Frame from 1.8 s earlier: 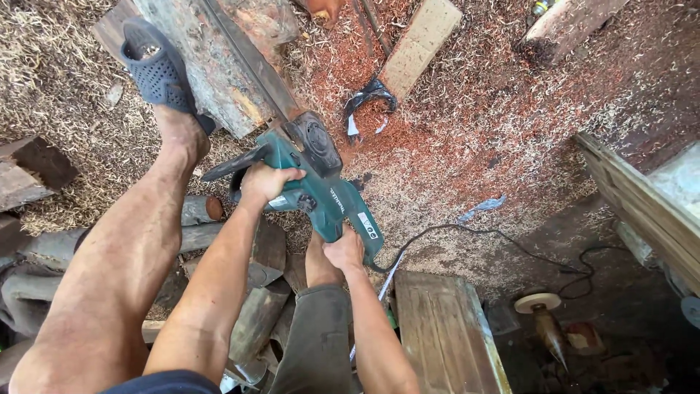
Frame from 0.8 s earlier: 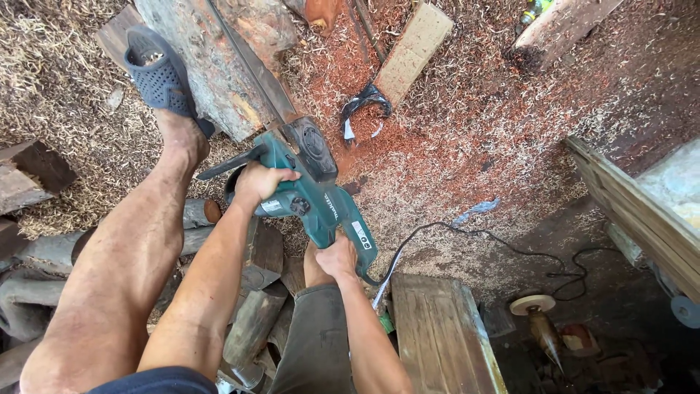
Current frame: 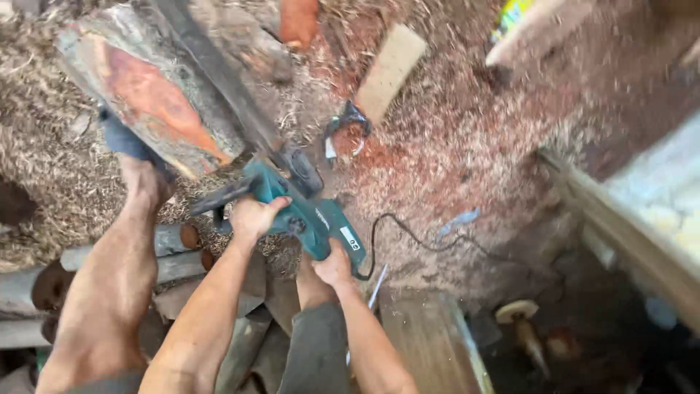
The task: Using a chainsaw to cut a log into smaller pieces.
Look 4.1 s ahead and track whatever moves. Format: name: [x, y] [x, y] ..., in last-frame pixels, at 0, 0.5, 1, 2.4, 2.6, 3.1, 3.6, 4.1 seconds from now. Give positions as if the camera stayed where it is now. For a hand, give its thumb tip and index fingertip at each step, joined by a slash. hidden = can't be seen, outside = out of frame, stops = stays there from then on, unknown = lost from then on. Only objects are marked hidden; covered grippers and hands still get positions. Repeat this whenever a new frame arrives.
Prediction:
teal electric chainsaw: [284, 195] [269, 173] [301, 153] [294, 150] stops
long pointed wood offcut: [254, 46] [254, 46] [306, 65] [198, 342] [119, 363] [155, 269] [201, 304] [235, 331]
left hand: [289, 200]/[268, 204] [285, 203]/[267, 190] [317, 174]/[301, 174] [175, 347]/[206, 318] [140, 344]/[166, 346] [121, 291]/[136, 273] [178, 317]/[192, 295] [220, 353]/[218, 324]
right hand: [314, 258]/[329, 236] [304, 71]/[322, 59] [321, 93]/[326, 70] [233, 303]/[265, 240] [160, 365]/[145, 317] [203, 299]/[214, 273] [213, 348]/[227, 298] [251, 372]/[264, 323]

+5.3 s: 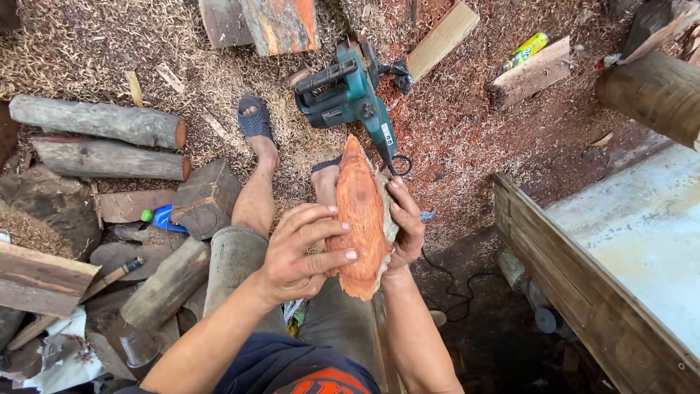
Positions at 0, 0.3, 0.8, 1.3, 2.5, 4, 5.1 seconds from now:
gray-barked log with orange cut faces: [279, 22] [279, 22] [279, 22] [279, 22] [279, 22] [279, 22] outside
long pointed wood offcut: [363, 217] [364, 205] [343, 212] [333, 200] outside stops
short broad wood offcut: hidden hidden hidden hidden outside [366, 75] [544, 11]
left hand: [334, 260]/[352, 251] [321, 239]/[321, 215] [276, 200]/[287, 195] [280, 177]/[293, 179] [356, 129]/[360, 108] [380, 70]/[394, 55] outside
right hand: [377, 220]/[391, 210] [386, 223]/[387, 209] [386, 236]/[404, 184] [368, 218]/[364, 187] outside [391, 95]/[419, 73] [391, 71]/[400, 63]

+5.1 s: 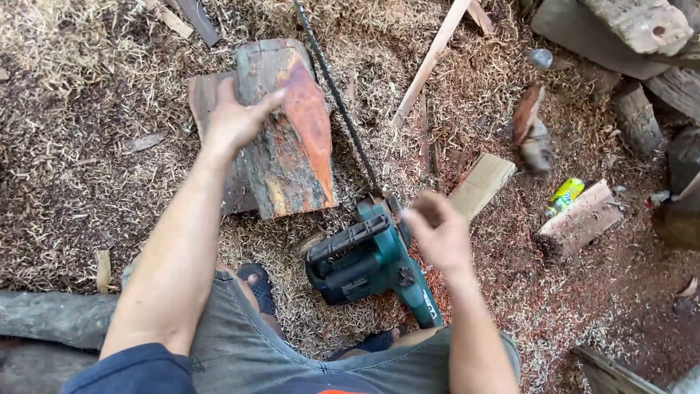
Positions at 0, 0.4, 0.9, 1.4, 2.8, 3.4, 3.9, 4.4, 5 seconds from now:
teal electric chainsaw: [381, 241] [396, 238] [436, 214] [457, 221] [457, 221] [457, 221] [457, 221] [484, 230] [416, 266]
gray-barked log with orange cut faces: [284, 129] [298, 127] [302, 122] [391, 110] [399, 103] [319, 89] [334, 116] [366, 128] [366, 128]
left hand: [285, 99]/[229, 79] [283, 108]/[228, 82] [272, 92]/[268, 104] [374, 124]/[339, 97] [390, 106]/[378, 101] [332, 119]/[274, 87] [361, 168]/[315, 118] [521, 245]/[473, 231] [443, 268]/[417, 275]
right hand: [413, 209]/[421, 200] [369, 280]/[377, 287] [443, 213]/[440, 229] [464, 233]/[489, 226] [408, 145]/[477, 120] [349, 157]/[389, 129] [361, 231]/[404, 210] outside [442, 365]/[492, 362]

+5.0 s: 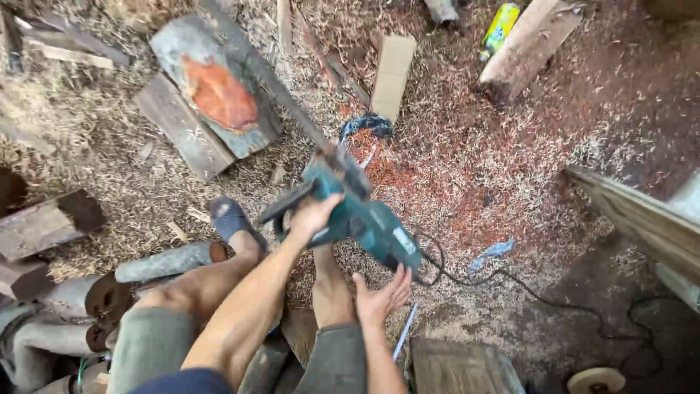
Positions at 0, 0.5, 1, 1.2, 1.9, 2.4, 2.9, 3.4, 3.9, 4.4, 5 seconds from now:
teal electric chainsaw: [337, 192] [293, 199] [287, 196] [287, 198] [275, 192] [271, 179] [284, 200] [281, 201] [279, 203] [281, 200] [283, 199]
left hand: [342, 196]/[336, 201] [293, 195]/[276, 207] [287, 193]/[266, 201] [289, 195]/[267, 206] [275, 181]/[255, 189] [286, 207]/[255, 197] [294, 225]/[266, 216] [293, 225]/[266, 214] [290, 227]/[261, 206] [290, 226]/[268, 218] [297, 219]/[257, 220]
right hand: [355, 276]/[397, 266] [312, 265]/[329, 251] [313, 256]/[326, 246] [313, 260]/[328, 247] [306, 259]/[318, 240] [313, 251]/[311, 238] [317, 271]/[319, 257] [315, 275]/[317, 260] [313, 277]/[316, 265] [312, 276]/[315, 267] [306, 273]/[320, 259]

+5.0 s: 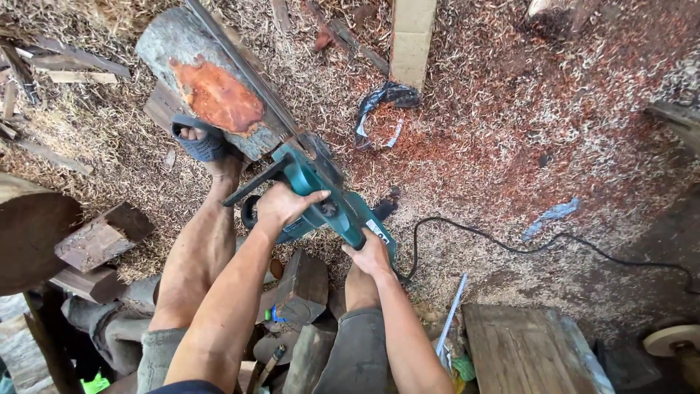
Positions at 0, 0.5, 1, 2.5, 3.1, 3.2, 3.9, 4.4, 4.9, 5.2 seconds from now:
teal electric chainsaw: [308, 178] [304, 174] [305, 175] [304, 175] [358, 144] [357, 144] [359, 149] stops
gray-barked log with orange cut faces: [210, 85] [210, 85] [210, 85] [210, 85] [210, 85] [210, 85] [184, 92] [177, 106] [189, 100] [193, 101]
left hand: [326, 198]/[287, 201] [325, 194]/[289, 204] [324, 193]/[288, 195] [321, 191]/[293, 201] [370, 175]/[348, 162] [364, 187]/[344, 166] [196, 116]/[226, 108] [221, 148]/[196, 141] [231, 145]/[214, 130] [243, 152]/[237, 137]
right hand: [346, 248]/[358, 231] [346, 241]/[353, 225] [353, 241]/[355, 226] [351, 248]/[357, 231] [388, 257]/[405, 238] [379, 259]/[395, 238] [214, 136]/[218, 64] [249, 120]/[259, 89] [244, 125]/[268, 82] [240, 120]/[265, 72]

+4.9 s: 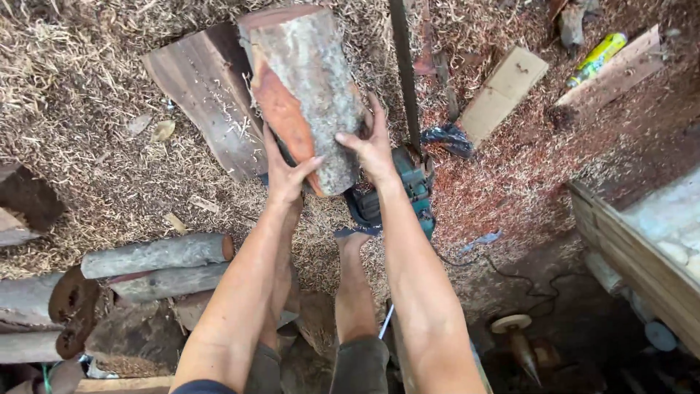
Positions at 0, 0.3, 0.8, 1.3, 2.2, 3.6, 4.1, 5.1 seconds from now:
teal electric chainsaw: [410, 177] [410, 177] [410, 177] [410, 177] [410, 177] [365, 189] stops
gray-barked log with orange cut faces: [306, 98] [307, 100] [341, 92] [355, 110] [380, 113] stops
left hand: [325, 161]/[269, 122] [314, 162]/[286, 133] [334, 122]/[283, 100] [346, 150]/[291, 111] [437, 225]/[404, 217] [383, 208]/[347, 204] [379, 210]/[348, 209] [383, 206]/[343, 197]
right hand: [337, 137]/[369, 93] [334, 130]/[374, 82] [341, 162]/[378, 128] [402, 246]/[420, 222] [381, 261]/[392, 249] [386, 254]/[394, 245] [384, 256]/[392, 244] [387, 262]/[392, 249]

